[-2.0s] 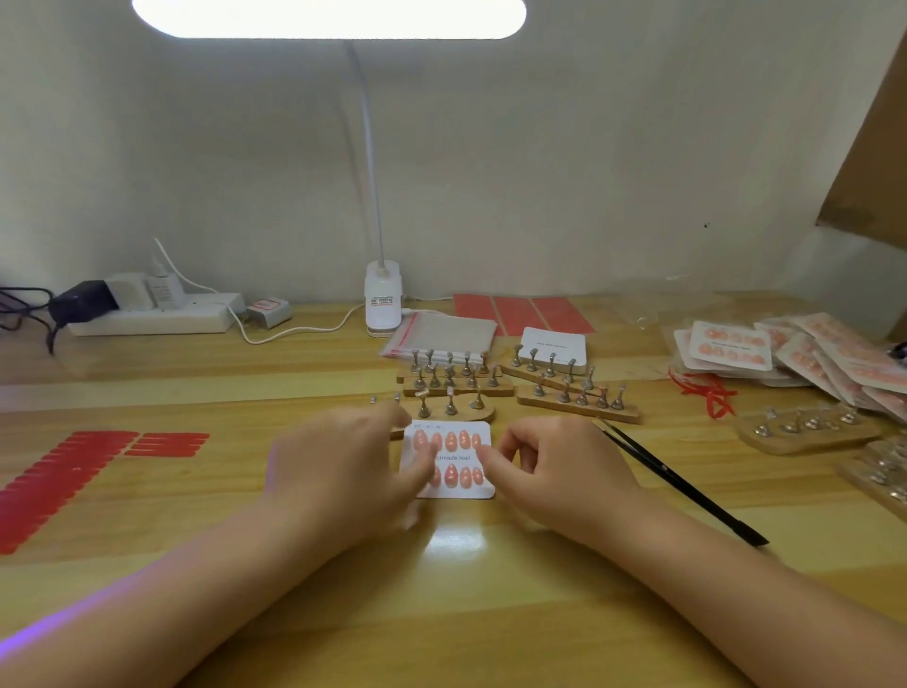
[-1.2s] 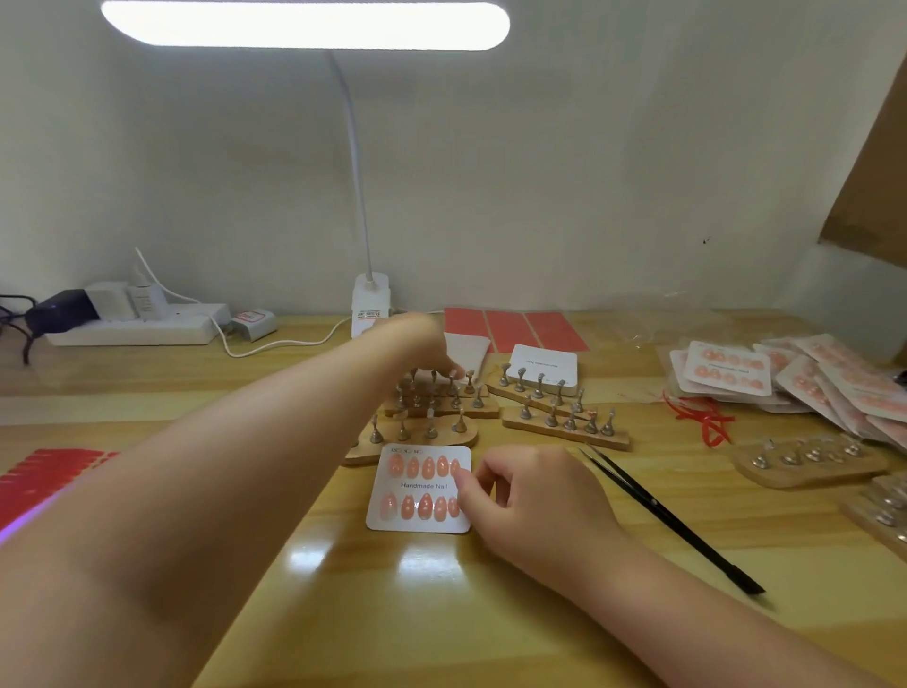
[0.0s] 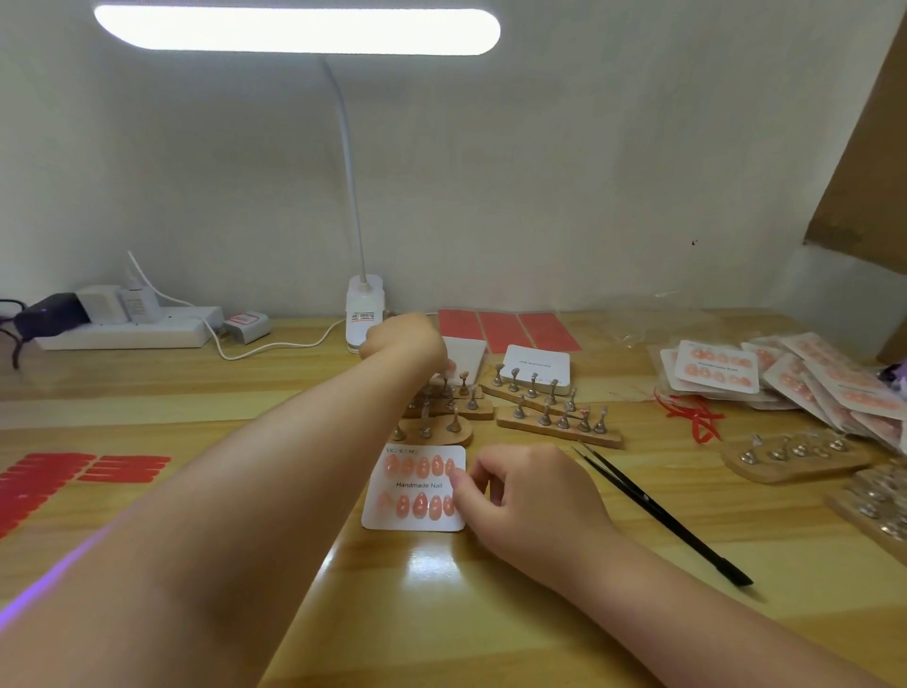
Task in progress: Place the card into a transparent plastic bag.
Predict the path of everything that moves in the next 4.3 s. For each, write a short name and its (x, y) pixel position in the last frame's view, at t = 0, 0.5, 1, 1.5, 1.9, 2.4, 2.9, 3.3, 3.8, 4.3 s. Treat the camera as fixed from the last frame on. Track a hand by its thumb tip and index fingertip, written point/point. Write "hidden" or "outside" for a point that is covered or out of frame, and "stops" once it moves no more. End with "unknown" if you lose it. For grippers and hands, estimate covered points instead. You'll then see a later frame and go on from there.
transparent plastic bag: (459, 353) (450, 348) (423, 307) (427, 360) (439, 390) (450, 388) (449, 393) (447, 401) (444, 409) (434, 485)
left hand: (457, 366)/(411, 353) (457, 366)/(403, 351) (427, 292)/(420, 301) (444, 376)/(428, 366) (402, 379)/(414, 379) (418, 403)/(401, 371) (408, 397)/(410, 386) (424, 413)/(415, 398) (408, 392)/(414, 401) (432, 408)/(436, 394)
right hand: (444, 467)/(472, 500) (424, 476)/(454, 467) (428, 475)/(449, 463) (455, 407)/(482, 374) (480, 413)/(464, 422) (479, 423)/(479, 402) (477, 428)/(476, 412) (469, 443)/(478, 411) (496, 367)/(513, 333) (462, 413)/(458, 421)

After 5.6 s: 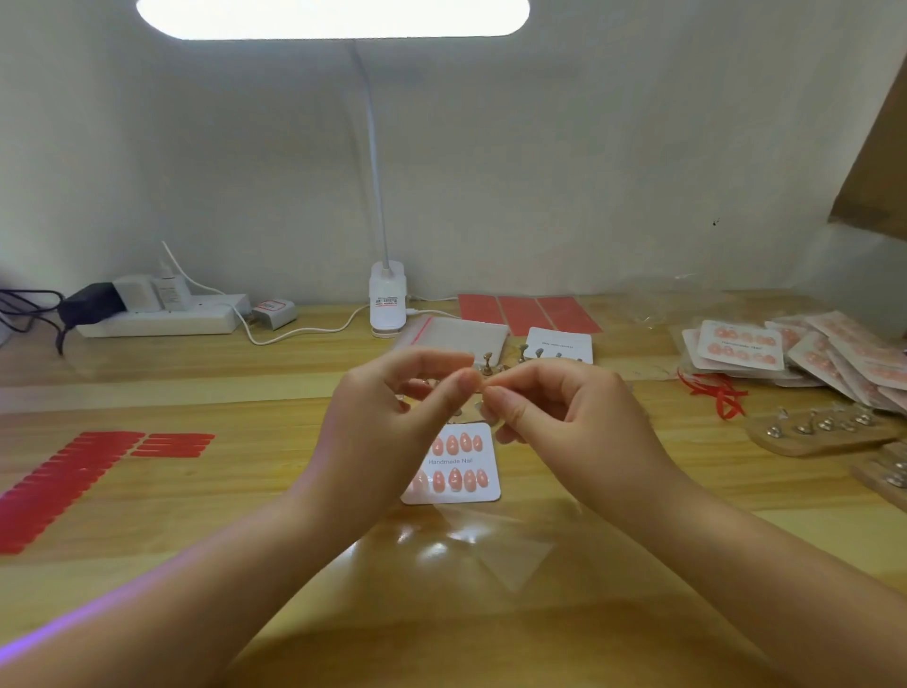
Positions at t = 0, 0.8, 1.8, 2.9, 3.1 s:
transparent plastic bag: (475, 489) (500, 491) (607, 338) (540, 352) (537, 366)
black tweezers: hidden (688, 480) (707, 499) (408, 340) (412, 350)
thin adhesive backing strip: hidden hidden (588, 281) (506, 295) (500, 304)
left hand: (482, 371)/(484, 367) (468, 375)/(471, 381) (662, 475)/(712, 432) (466, 310)/(459, 287) (465, 318)/(463, 304)
right hand: (487, 397)/(479, 395) (479, 398)/(469, 396) (641, 280)/(648, 282) (544, 302)/(538, 306) (534, 316)/(523, 312)

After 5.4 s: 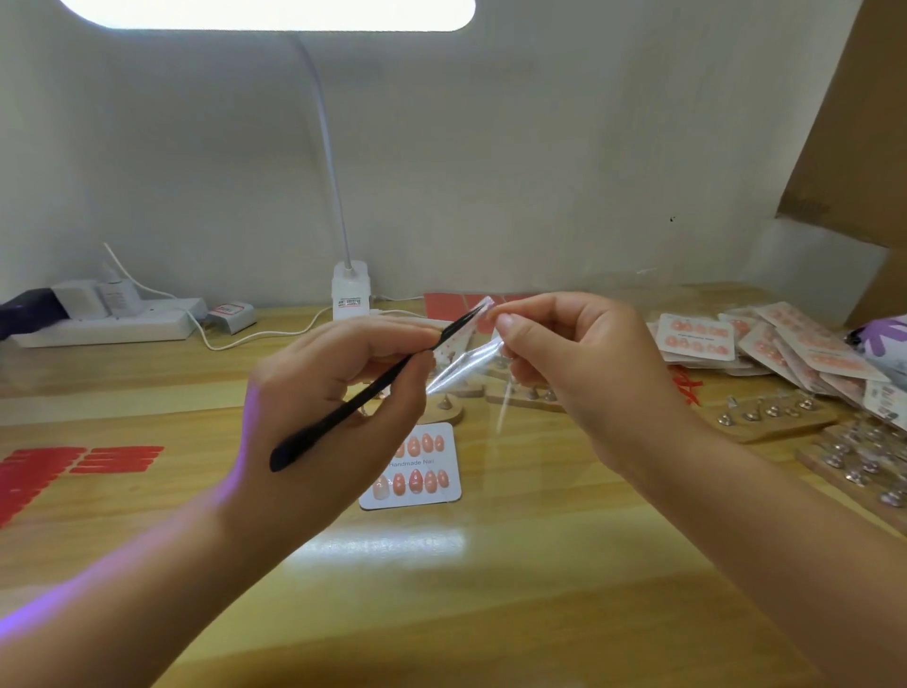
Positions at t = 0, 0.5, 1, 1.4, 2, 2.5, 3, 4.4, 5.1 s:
transparent plastic bag: (485, 377) (488, 380) (479, 364) (488, 354) (471, 461) stops
black tweezers: hidden hidden (344, 359) (253, 306) (281, 305) (343, 357) (319, 348) (346, 394) (350, 392)
thin adhesive backing strip: (461, 326) (456, 329) (442, 309) (382, 272) (432, 299) (491, 345) (607, 318) (684, 359) (680, 349)
right hand: (498, 320)/(485, 324) (499, 321)/(491, 325) (506, 326)/(504, 329) (533, 321)/(528, 324) (454, 415)/(460, 393) (477, 349)/(470, 341) (585, 300)/(582, 302) (674, 359)/(675, 342) (679, 323)/(681, 322)

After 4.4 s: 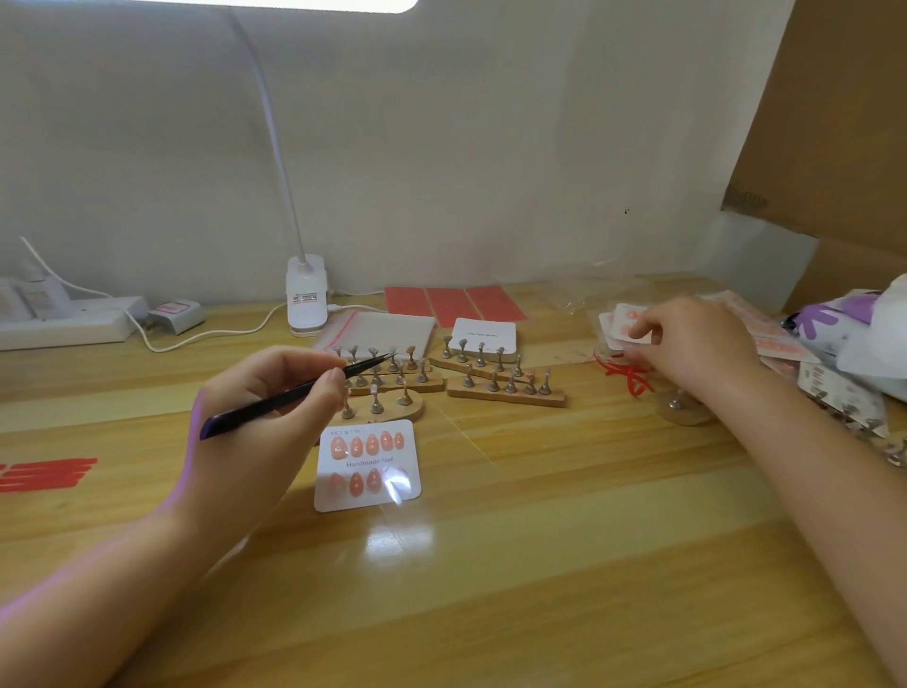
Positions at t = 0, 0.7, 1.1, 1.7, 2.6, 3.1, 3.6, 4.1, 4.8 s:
black tweezers: (295, 394) (299, 391) (313, 388) (264, 319) (292, 362) stops
narrow wooden nail stand: (506, 393) (506, 393) (506, 393) (506, 393) (506, 393) (503, 391) (502, 385) (580, 435) (778, 505)
narrow wooden nail stand: (479, 367) (479, 367) (479, 367) (479, 367) (479, 367) (478, 368) (480, 369) (552, 403) (726, 456)
left hand: (340, 377)/(349, 363) (339, 375)/(349, 361) (347, 379)/(359, 355) (260, 321)/(247, 321) (281, 322)/(287, 325) (320, 389)/(287, 375) (291, 359)/(272, 333) (301, 372)/(287, 342) (304, 385)/(287, 353)
right hand: (628, 347)/(629, 331) (633, 313)/(635, 312) (647, 306)/(641, 280) (490, 404)/(490, 359) (472, 408)/(469, 394) (501, 399)/(520, 327) (479, 393)/(486, 316) (554, 438)/(538, 345) (723, 501)/(664, 400)

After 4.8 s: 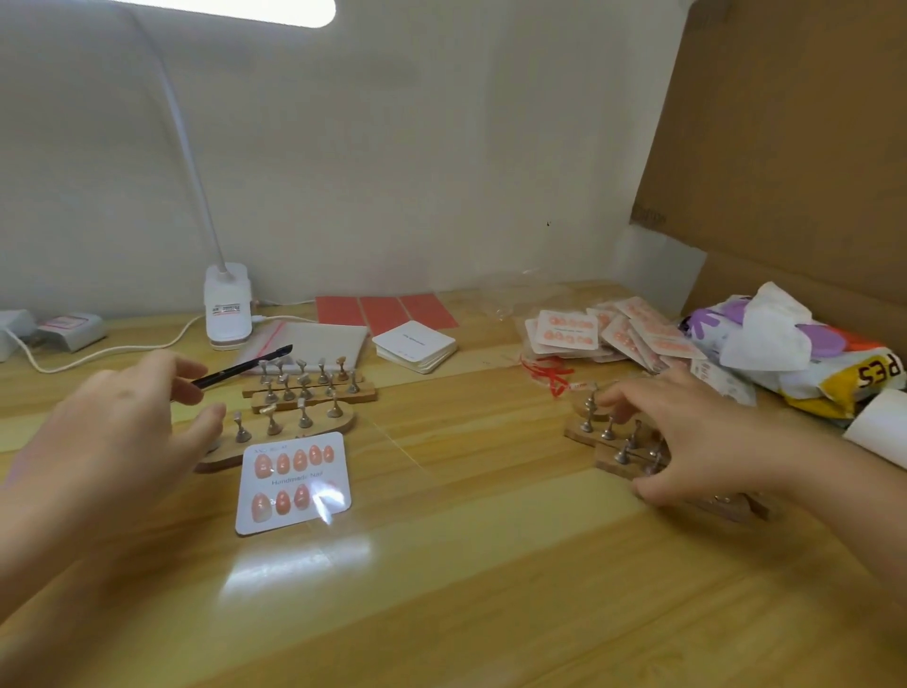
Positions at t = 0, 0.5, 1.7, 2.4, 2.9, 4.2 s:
oval wooden nail stand: (274, 433) (274, 433) (274, 433) (275, 432) (453, 356) (675, 461)
narrow wooden nail stand: (672, 487) (695, 489) (696, 463) stops
narrow wooden nail stand: (631, 447) (681, 460) (710, 447) stops
left hand: (224, 402)/(205, 368) (217, 407)/(198, 378) (498, 408)/(529, 391) (234, 460)/(236, 392) (408, 378)/(412, 302) (606, 424)/(609, 382)
right hand: (629, 487)/(578, 399) (606, 464)/(562, 415) (590, 501)/(616, 498) (341, 426)/(370, 408) (337, 469)/(337, 448) (694, 478)/(743, 518)

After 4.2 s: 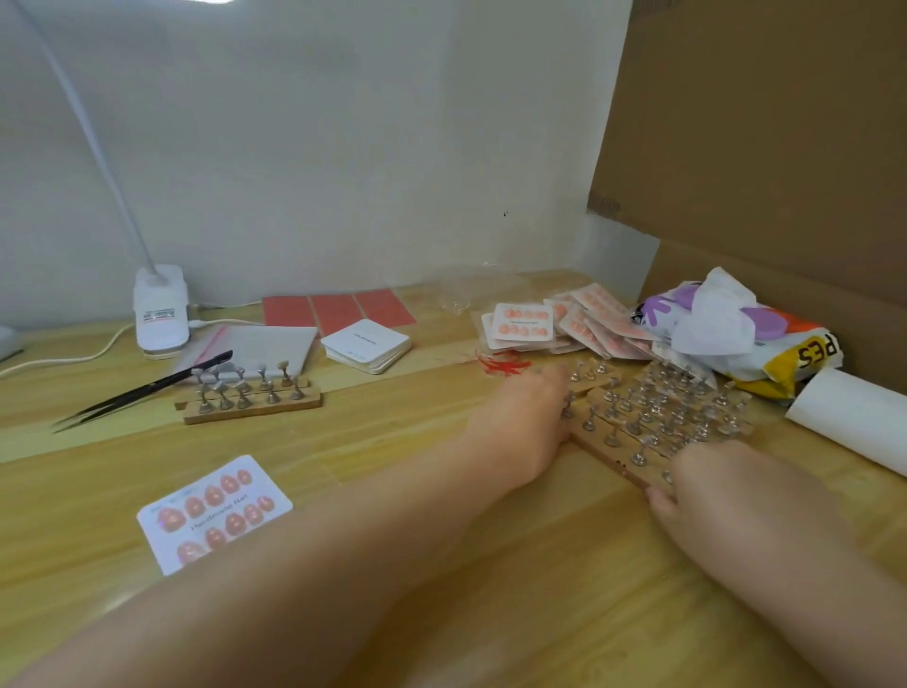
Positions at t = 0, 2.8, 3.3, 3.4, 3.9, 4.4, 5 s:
white card with pink press-on nails: (217, 519) (217, 519) (211, 501) (199, 503) (168, 469) (121, 409) (76, 367)
transparent plastic bag: hidden hidden (273, 503) (262, 501) (300, 435) (310, 382) (314, 407)
narrow wooden nail stand: (254, 406) (508, 401) (499, 412) stops
narrow wooden nail stand: (242, 390) (496, 387) (470, 400) stops
left hand: (559, 417)/(562, 374) (427, 381)/(421, 353) (260, 518)/(241, 450) (258, 514)/(228, 453) (191, 420)/(192, 401) (105, 356)/(83, 352) (41, 320)/(18, 283)
right hand: (643, 467)/(688, 504) (405, 466)/(421, 473) (256, 525)/(320, 457) (258, 515)/(316, 445) (296, 411)/(305, 375) (303, 378)/(307, 369) (281, 393)/(308, 352)

